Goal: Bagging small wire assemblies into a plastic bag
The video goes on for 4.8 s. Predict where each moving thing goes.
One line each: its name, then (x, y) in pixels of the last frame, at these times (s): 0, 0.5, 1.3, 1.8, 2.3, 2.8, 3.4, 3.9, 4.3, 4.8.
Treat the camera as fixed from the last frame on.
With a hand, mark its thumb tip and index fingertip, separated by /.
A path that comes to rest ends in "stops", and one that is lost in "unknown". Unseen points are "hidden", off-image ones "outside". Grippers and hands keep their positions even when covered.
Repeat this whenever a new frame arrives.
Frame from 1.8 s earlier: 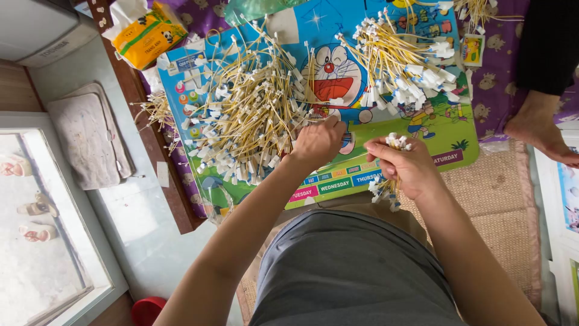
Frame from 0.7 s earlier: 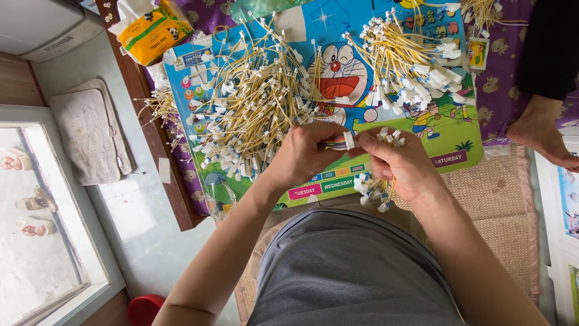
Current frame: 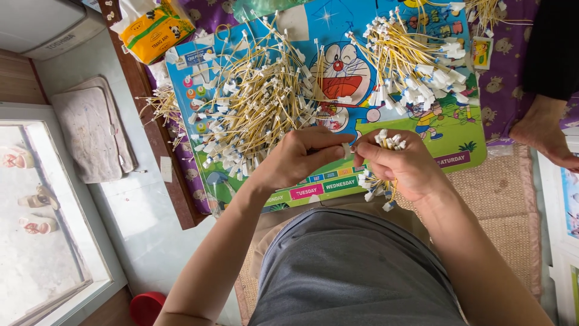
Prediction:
bunch of yellow wires with white connectors: (383, 168) (398, 165) (377, 158) (410, 147) (408, 150) (384, 167) (385, 162) (381, 167) stops
multicolored wire assembly with white plug: (344, 149) (276, 126) (312, 128) hidden hidden hidden hidden hidden hidden hidden
multicolored wire assembly with white plug: hidden hidden hidden (341, 154) (346, 141) (354, 140) (342, 135) (346, 151) (338, 148) (303, 123)
left hand: (343, 150)/(352, 138) (290, 130)/(280, 121) (312, 128)/(320, 119) (336, 152)/(342, 152) (348, 142)/(351, 139) (357, 141)/(359, 131) (346, 143)/(349, 132) (344, 146)/(354, 138) (345, 153)/(352, 136) (324, 142)/(320, 129)
right hand: (361, 147)/(353, 149) (376, 141)/(377, 147) (355, 131)/(348, 120) (394, 118)/(391, 110) (390, 123)/(384, 117) (369, 140)/(357, 137) (362, 143)/(354, 129) (357, 143)/(350, 144) (358, 143)/(350, 147) (356, 149)/(353, 154)

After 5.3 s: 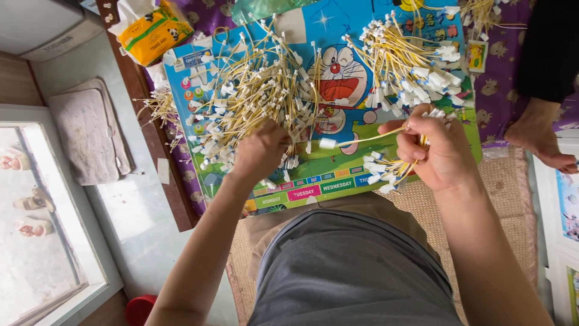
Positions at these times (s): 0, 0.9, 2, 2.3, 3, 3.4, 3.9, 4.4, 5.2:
bunch of yellow wires with white connectors: (407, 154) (403, 161) (378, 170) (377, 169) (382, 166) (385, 166) (381, 169) (403, 153) (396, 170)
multicolored wire assembly with white plug: hidden (331, 154) (354, 147) (346, 142) (343, 148) (338, 145) (341, 146) (308, 98) hidden
left hand: (286, 137)/(285, 141) (327, 155)/(332, 153) (353, 145)/(358, 138) (348, 145)/(352, 135) (342, 147)/(352, 138) (346, 155)/(352, 135) (350, 150)/(349, 142) (320, 105)/(313, 103) (332, 165)/(333, 159)
right hand: (408, 122)/(413, 129) (379, 145)/(377, 144) (362, 143)/(353, 142) (362, 141)/(353, 140) (356, 145)/(348, 144) (359, 143)/(350, 142) (358, 148)/(351, 148) (402, 114)/(395, 123) (372, 158)/(370, 156)

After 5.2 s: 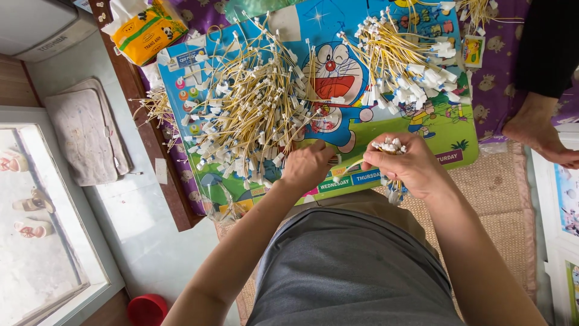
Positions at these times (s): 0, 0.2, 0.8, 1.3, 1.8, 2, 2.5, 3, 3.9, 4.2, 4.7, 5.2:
bunch of yellow wires with white connectors: (391, 169) (390, 174) (370, 172) (372, 167) (371, 167) (372, 169) (372, 169) (380, 161) (384, 179) (386, 178) (388, 179) (392, 178)
multicolored wire assembly with white plug: (333, 158) (332, 159) (340, 147) (331, 145) (332, 154) (330, 154) (335, 159) (260, 117) hidden hidden hidden hidden
left hand: (328, 165)/(329, 159) (322, 161)/(325, 160) (343, 148)/(343, 142) (334, 147)/(339, 138) (333, 152)/(343, 144) (344, 161)/(347, 147) (340, 160)/(345, 148) (264, 120)/(263, 113) (310, 137)/(314, 135) (291, 137)/(301, 129) (300, 132)/(314, 114) (308, 147)/(326, 142)
right hand: (367, 157)/(364, 156) (368, 167)/(363, 163) (351, 146)/(347, 151) (352, 146)/(343, 143) (344, 147)/(338, 151) (350, 149)/(346, 155) (344, 155)/(341, 159) (371, 130)/(369, 135) (357, 165)/(350, 162) (360, 166)/(353, 161) (363, 168)/(355, 164) (366, 163)/(360, 161)

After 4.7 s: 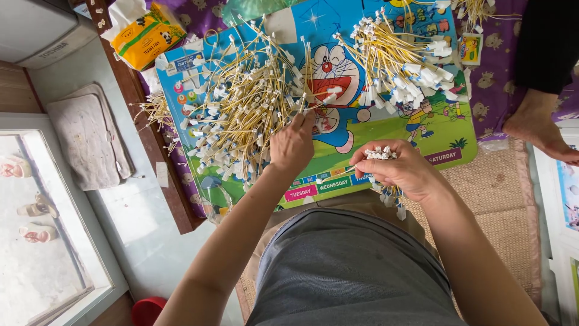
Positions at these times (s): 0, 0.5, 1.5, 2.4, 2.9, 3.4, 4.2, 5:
bunch of yellow wires with white connectors: (385, 177) (389, 177) (380, 178) (366, 171) (367, 173) (368, 173) (376, 169) (362, 165)
multicolored wire assembly with white plug: hidden hidden (324, 125) (336, 142) (322, 153) (320, 158) (236, 134) (293, 140)
left hand: (297, 132)/(311, 114) (305, 147)/(323, 141) (318, 130)/(322, 122) (335, 147)/(338, 138) (328, 152)/(332, 142) (332, 159)/(337, 146) (242, 136)/(240, 130) (288, 140)/(293, 139)
right hand: (360, 167)/(351, 163) (363, 162)/(357, 160) (354, 163)/(348, 163) (351, 145)/(341, 146) (337, 147)/(331, 154) (339, 152)/(332, 152) (357, 143)/(362, 150) (334, 135)/(331, 136)

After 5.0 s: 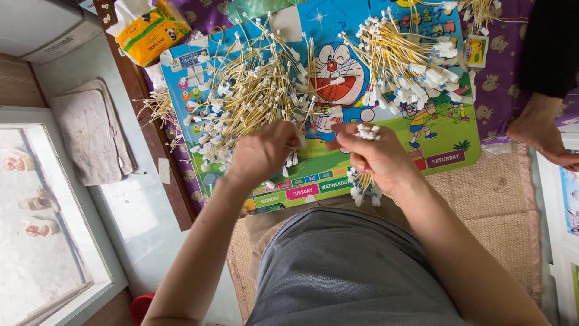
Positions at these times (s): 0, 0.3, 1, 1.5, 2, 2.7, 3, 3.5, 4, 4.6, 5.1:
bunch of yellow wires with white connectors: (365, 165) (373, 170) (368, 170) (365, 168) (362, 167) (365, 172) (367, 172) (367, 170) (376, 167) (362, 154) (404, 151)
multicolored wire assembly with white plug: hidden hidden (317, 129) (320, 133) (328, 141) (323, 157) (323, 154) (330, 158) (233, 121) hidden hidden
left hand: (292, 139)/(296, 138) (305, 139)/(305, 131) (305, 137)/(311, 133) (322, 141)/(318, 138) (332, 146)/(332, 142) (326, 156)/(333, 147) (333, 164)/(338, 149) (333, 160)/(338, 146) (234, 123)/(233, 121) (310, 134)/(317, 126) (313, 145)/(314, 141)
right hand: (337, 135)/(335, 136) (345, 158)/(341, 156) (339, 155)/(340, 153) (338, 149)/(338, 148) (343, 148)/(340, 146) (337, 149)/(331, 153) (343, 152)/(336, 154) (338, 154)/(331, 155) (365, 136)/(363, 139) (331, 133)/(331, 125) (401, 113)/(394, 111)

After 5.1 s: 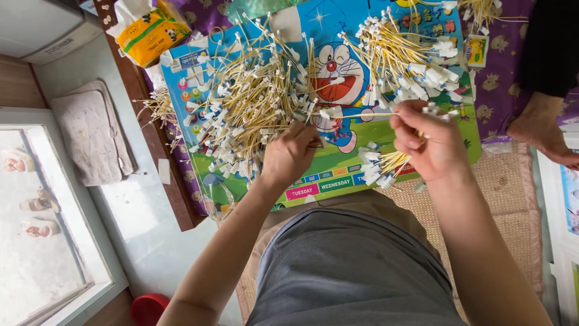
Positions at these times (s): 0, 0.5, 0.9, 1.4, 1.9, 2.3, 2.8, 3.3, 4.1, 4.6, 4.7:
bunch of yellow wires with white connectors: (407, 148) (481, 149) (398, 161) (378, 173) (370, 175) (366, 172) (377, 172) (369, 171) (372, 171) (392, 158) (395, 157)
multicolored wire assembly with white plug: (316, 143) (323, 134) (340, 139) (337, 158) (337, 154) (332, 149) (328, 152) (330, 159) (334, 160) (274, 130) (275, 128)
left hand: (316, 143)/(317, 139) (320, 142)/(323, 143) (341, 147)/(345, 141) (338, 162)/(342, 151) (338, 156)/(342, 146) (338, 151)/(339, 140) (327, 154)/(336, 141) (330, 152)/(340, 146) (344, 162)/(345, 152) (272, 127)/(276, 125) (273, 126)/(275, 125)
right hand: (404, 110)/(397, 108) (494, 114)/(490, 106) (375, 140)/(367, 138) (347, 158)/(339, 159) (347, 154)/(341, 158) (349, 145)/(342, 146) (347, 147)/(339, 152) (344, 149)/(337, 152) (344, 156)/(339, 158) (397, 117)/(386, 133) (404, 112)/(396, 134)

